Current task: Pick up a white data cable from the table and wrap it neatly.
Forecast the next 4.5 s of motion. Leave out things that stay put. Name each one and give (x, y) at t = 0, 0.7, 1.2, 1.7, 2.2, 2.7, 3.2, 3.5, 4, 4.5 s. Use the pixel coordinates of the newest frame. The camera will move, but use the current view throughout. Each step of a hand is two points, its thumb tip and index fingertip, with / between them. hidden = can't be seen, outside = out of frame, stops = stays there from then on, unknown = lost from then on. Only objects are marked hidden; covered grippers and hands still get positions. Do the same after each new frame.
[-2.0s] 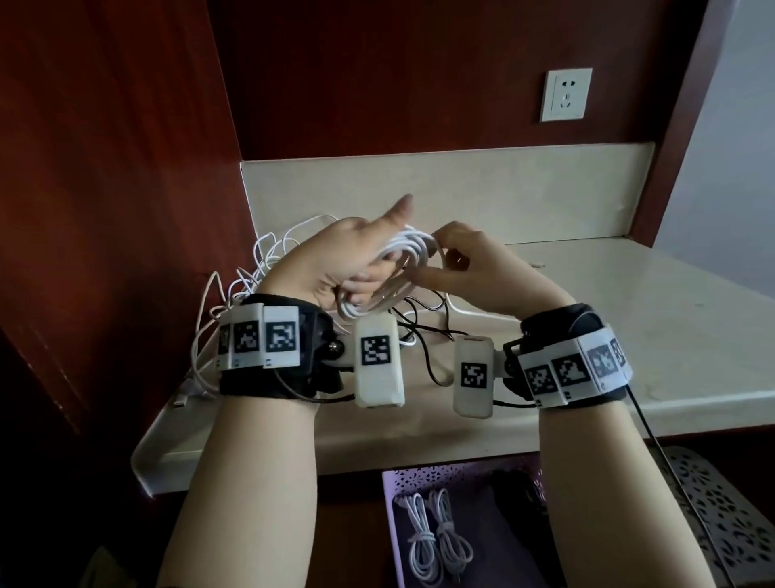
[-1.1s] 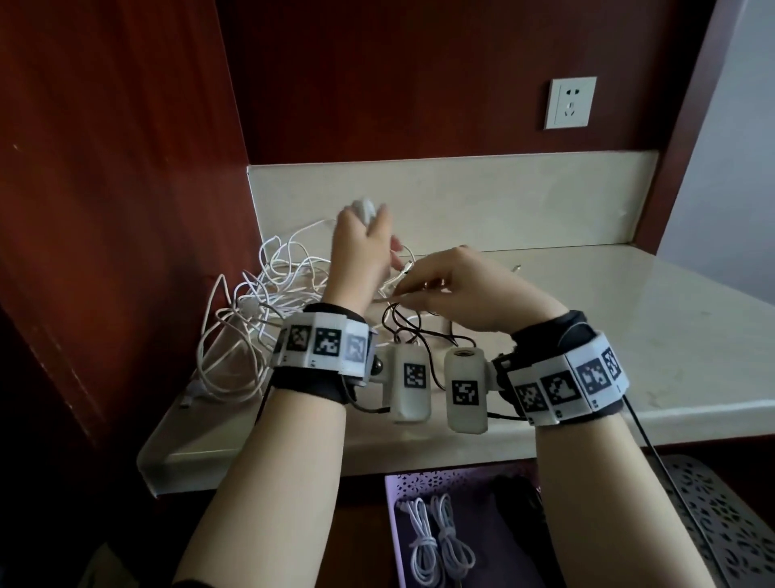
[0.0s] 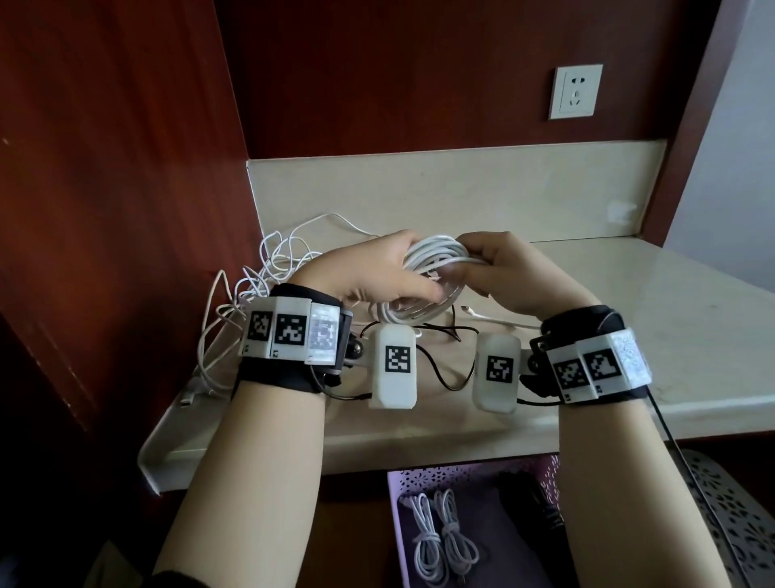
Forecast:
white data cable: (426, 273) (429, 263) (433, 278) (437, 277) (440, 285) (443, 285) (397, 252) (426, 300) (422, 196) (409, 263)
left hand: (455, 300)/(442, 272) (467, 290)/(473, 293) (459, 326)/(441, 317) (421, 295)/(423, 260) (439, 312)/(434, 276) (439, 322)/(428, 308) (368, 263)/(371, 262) (389, 290)/(401, 295) (402, 217)/(400, 221) (390, 255)/(387, 253)
right hand: (436, 268)/(452, 278) (449, 255)/(444, 253) (480, 226)/(486, 220) (426, 225)/(452, 280) (428, 254)/(450, 280) (442, 253)/(450, 283) (427, 244)/(447, 280) (450, 240)/(456, 238) (428, 237)/(424, 262) (424, 269)/(431, 289)

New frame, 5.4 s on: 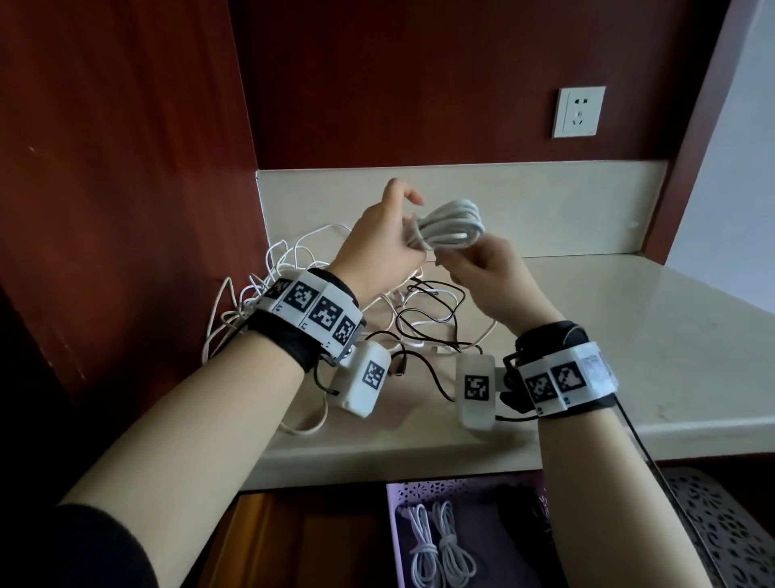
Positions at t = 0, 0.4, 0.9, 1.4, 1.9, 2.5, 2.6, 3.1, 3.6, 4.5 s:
white data cable: (442, 227) (418, 241) (423, 284) (437, 282) (378, 179) (417, 285) (420, 289) (424, 225) (378, 259) (377, 262)
left hand: (424, 248)/(419, 204) (392, 251)/(385, 230) (394, 263)/(399, 256) (419, 284)/(430, 260) (371, 227)/(376, 202) (390, 270)/(395, 269) (387, 269)/(397, 274) (455, 261)/(432, 232) (378, 240)/(406, 253) (363, 243)/(374, 227)
right hand: (437, 250)/(437, 262) (414, 267)/(428, 290) (426, 267)/(433, 276) (449, 249)/(446, 249) (419, 281)/(411, 289) (435, 257)/(426, 267) (436, 252)/(430, 262) (440, 237)/(444, 233) (398, 253)/(394, 239) (394, 250)/(394, 256)

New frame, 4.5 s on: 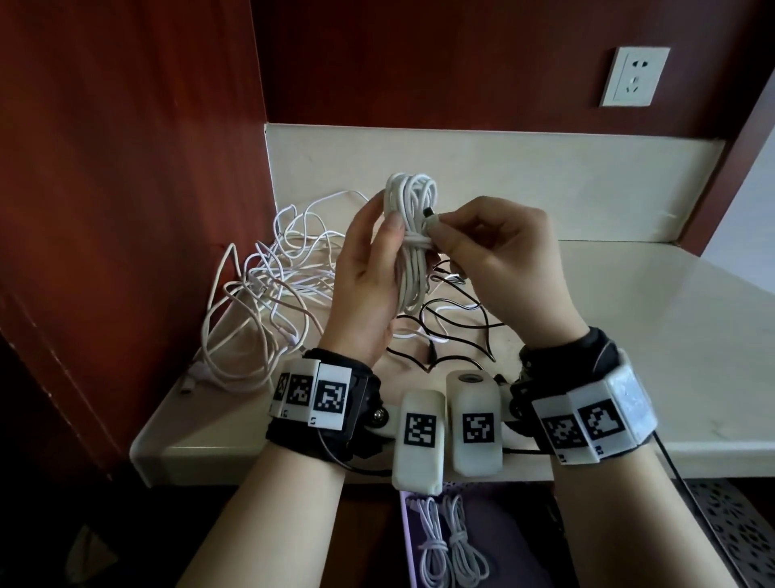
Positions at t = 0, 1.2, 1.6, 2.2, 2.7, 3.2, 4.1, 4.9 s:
white data cable: (412, 240) (427, 262) (415, 251) (424, 258) (437, 274) (437, 279) (432, 280) (432, 286)
left hand: (397, 216)/(409, 197) (415, 234)/(439, 227) (402, 223)/(431, 226) (408, 230)/(433, 222) (433, 244)/(436, 241) (433, 251)/(443, 253) (433, 253)/(444, 255) (429, 263)/(441, 249)
right hand: (434, 227)/(435, 234) (443, 226)/(469, 211) (430, 224)/(432, 204) (440, 234)/(446, 221) (450, 246)/(471, 238) (452, 252)/(471, 251) (446, 266)/(473, 259) (438, 267)/(429, 265)

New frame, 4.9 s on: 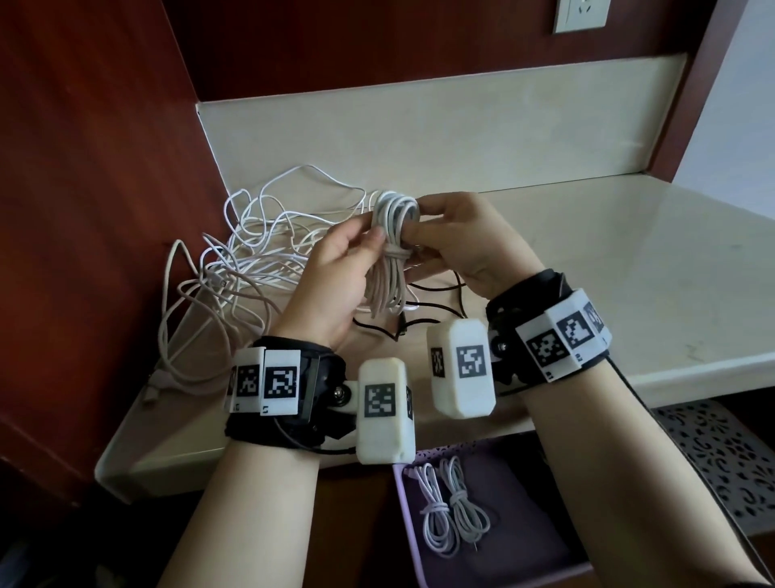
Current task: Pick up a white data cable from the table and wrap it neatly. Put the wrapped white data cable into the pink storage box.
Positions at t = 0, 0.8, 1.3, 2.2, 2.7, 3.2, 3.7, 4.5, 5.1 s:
white data cable: (391, 252) (409, 257) (414, 252) (485, 391) outside outside outside outside outside
left hand: (384, 227)/(394, 211) (393, 231)/(400, 223) (396, 229)/(396, 226) (476, 335)/(420, 333) (595, 572)/(561, 551) (541, 539)/(511, 540) (512, 545)/(518, 554) (484, 441)/(468, 476) (357, 300)/(370, 294)
right hand: (394, 231)/(385, 230) (396, 227)/(388, 247) (400, 207)/(384, 237) (475, 390)/(419, 347) outside/(560, 564) outside (561, 553)/(565, 549) (516, 432)/(515, 446) (444, 312)/(421, 282)

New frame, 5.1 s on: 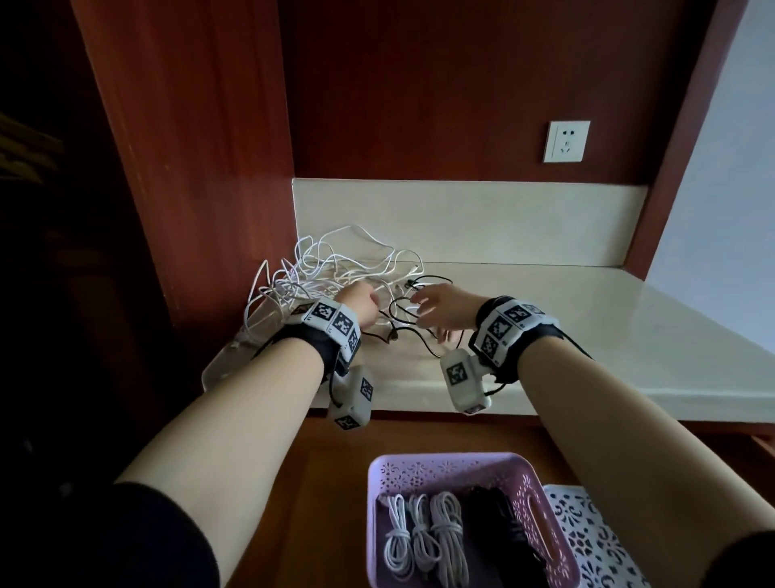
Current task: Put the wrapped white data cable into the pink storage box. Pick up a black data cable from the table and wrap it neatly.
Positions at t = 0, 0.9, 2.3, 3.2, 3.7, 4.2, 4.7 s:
black data cable: (409, 315) (583, 267) (448, 310) (462, 321) (482, 332) (444, 333) (419, 309)
left hand: (367, 308)/(376, 309) (362, 265)/(364, 265) (392, 283)/(430, 264) (413, 259)/(428, 263) (456, 254)/(459, 262) (433, 251)/(432, 269) (359, 268)/(371, 261)
right hand: (420, 324)/(410, 306) (555, 277)/(545, 269) (482, 311)/(469, 303) (491, 256)/(500, 266) (556, 229)/(546, 243) (451, 272)/(448, 279) (444, 312)/(440, 318)

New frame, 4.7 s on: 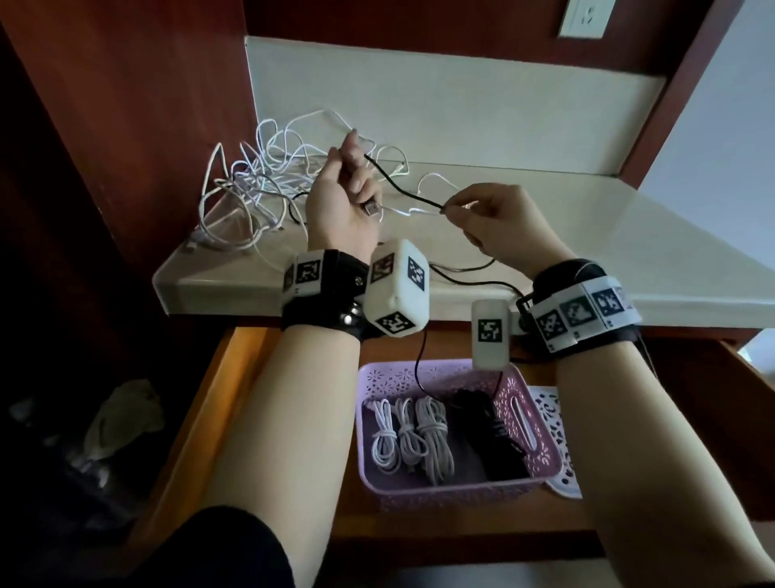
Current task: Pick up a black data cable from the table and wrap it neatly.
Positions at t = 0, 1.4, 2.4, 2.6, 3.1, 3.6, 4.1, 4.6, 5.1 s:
black data cable: (418, 206) (438, 169) (453, 198) (413, 148) (372, 150) (447, 208) (372, 163) (436, 222) (388, 148)
left hand: (346, 151)/(362, 139) (444, 117)/(491, 129) (471, 159)/(496, 213) (402, 106)/(444, 126) (393, 131)/(408, 125) (459, 158)/(495, 218) (351, 109)/(382, 80) (455, 163)/(456, 202) (351, 103)/(384, 122)
right hand: (449, 210)/(443, 216) (472, 167)/(457, 170) (505, 136)/(524, 166) (451, 199)/(447, 215) (466, 210)/(466, 220) (495, 152)/(510, 149) (440, 253)/(415, 250) (494, 159)/(495, 165) (459, 191)/(447, 217)

